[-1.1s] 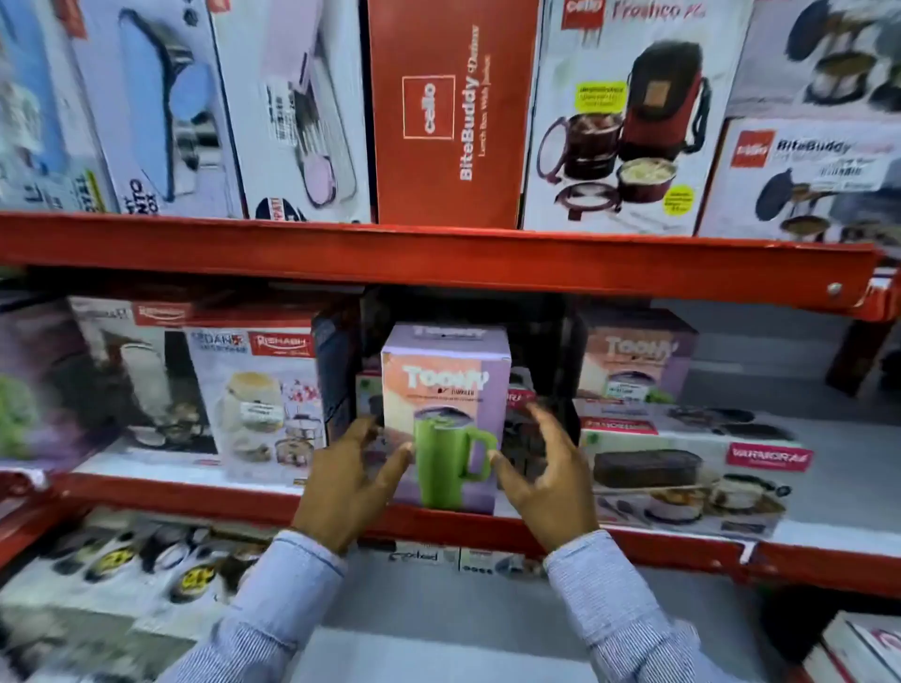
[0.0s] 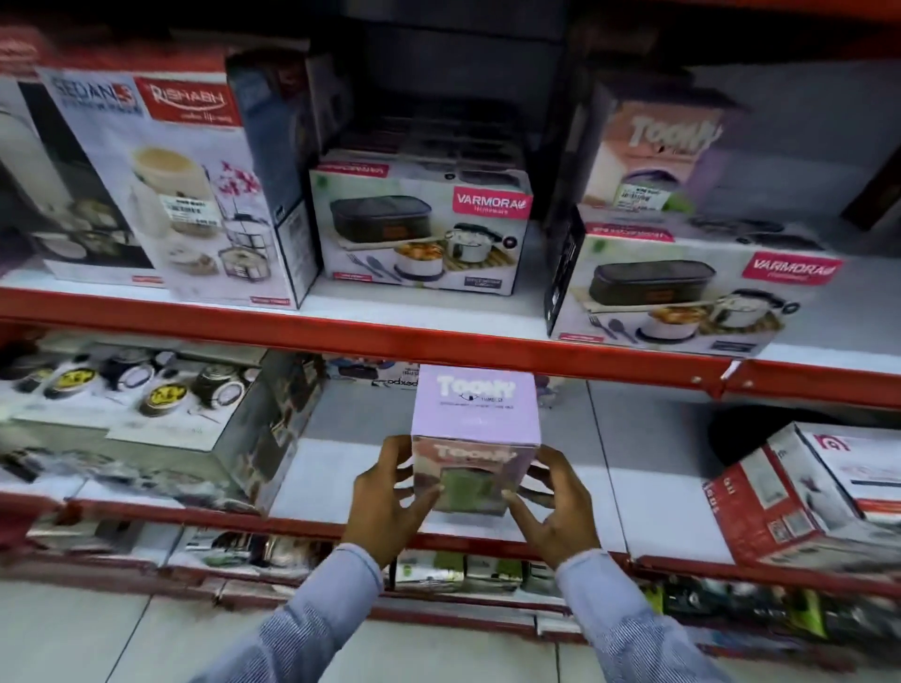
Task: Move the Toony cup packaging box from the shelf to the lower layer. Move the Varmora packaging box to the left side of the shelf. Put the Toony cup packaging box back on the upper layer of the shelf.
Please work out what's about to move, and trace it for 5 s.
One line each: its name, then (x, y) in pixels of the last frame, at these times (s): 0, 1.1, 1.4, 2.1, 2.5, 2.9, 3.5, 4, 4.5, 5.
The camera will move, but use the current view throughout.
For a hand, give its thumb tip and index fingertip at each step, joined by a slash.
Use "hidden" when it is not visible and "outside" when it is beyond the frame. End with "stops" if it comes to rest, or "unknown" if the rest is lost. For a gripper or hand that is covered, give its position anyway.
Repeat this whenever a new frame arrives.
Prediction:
purple Toony tumbler box: (473, 444) (480, 453) (480, 453) (480, 453) (480, 453) (480, 453) (476, 463) (542, 524) (705, 394) (756, 229)
white Varmora lunch box carton: (687, 286) (689, 285) (661, 244) (418, 259) stops
left hand: (444, 486)/(428, 448) (617, 302)/(567, 258) (546, 280)/(505, 211) (344, 295)/(304, 243) (343, 293)/(299, 240) (323, 309)/(274, 263) (435, 497)/(435, 452) (486, 503)/(468, 466) (605, 371)/(590, 313) (675, 251)/(639, 174)
right hand: (505, 490)/(522, 444) (773, 309)/(829, 287) (767, 302)/(816, 258) (511, 304)/(541, 262) (519, 315)/(539, 264) (541, 339)/(551, 286) (513, 499)/(507, 456) (579, 483)/(588, 441) (758, 405)/(803, 341) (804, 243)/(874, 183)

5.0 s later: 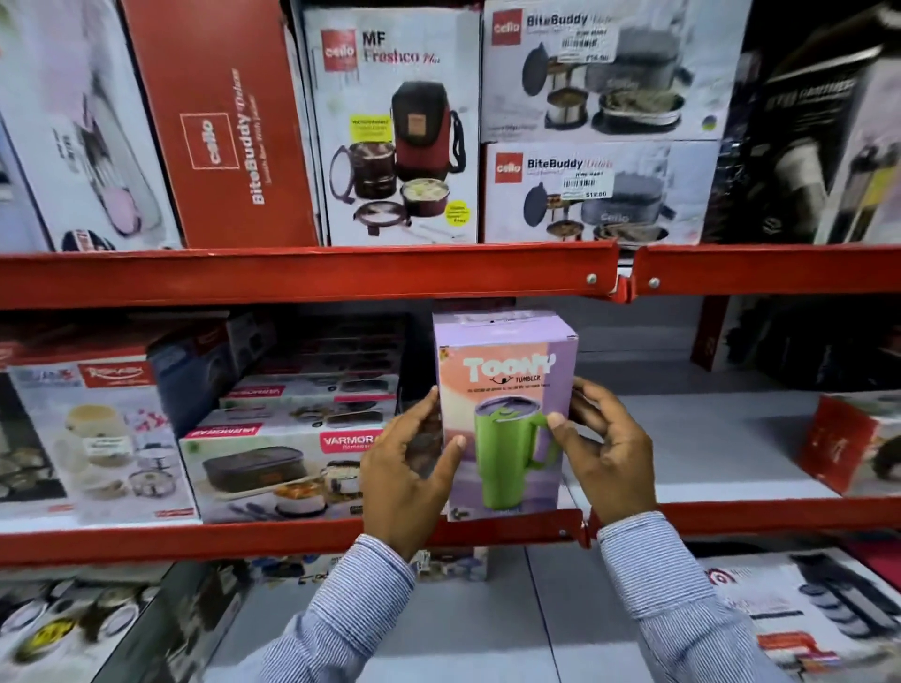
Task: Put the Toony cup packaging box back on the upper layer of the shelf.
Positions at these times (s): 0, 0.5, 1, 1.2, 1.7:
left hand: (461, 438)/(432, 386) (459, 446)/(448, 400) (458, 448)/(441, 400) (457, 449)/(438, 401) (297, 494)/(278, 441)
right hand: (551, 419)/(568, 379) (541, 428)/(557, 395) (539, 432)/(555, 396) (538, 433)/(555, 397) (393, 485)/(394, 436)

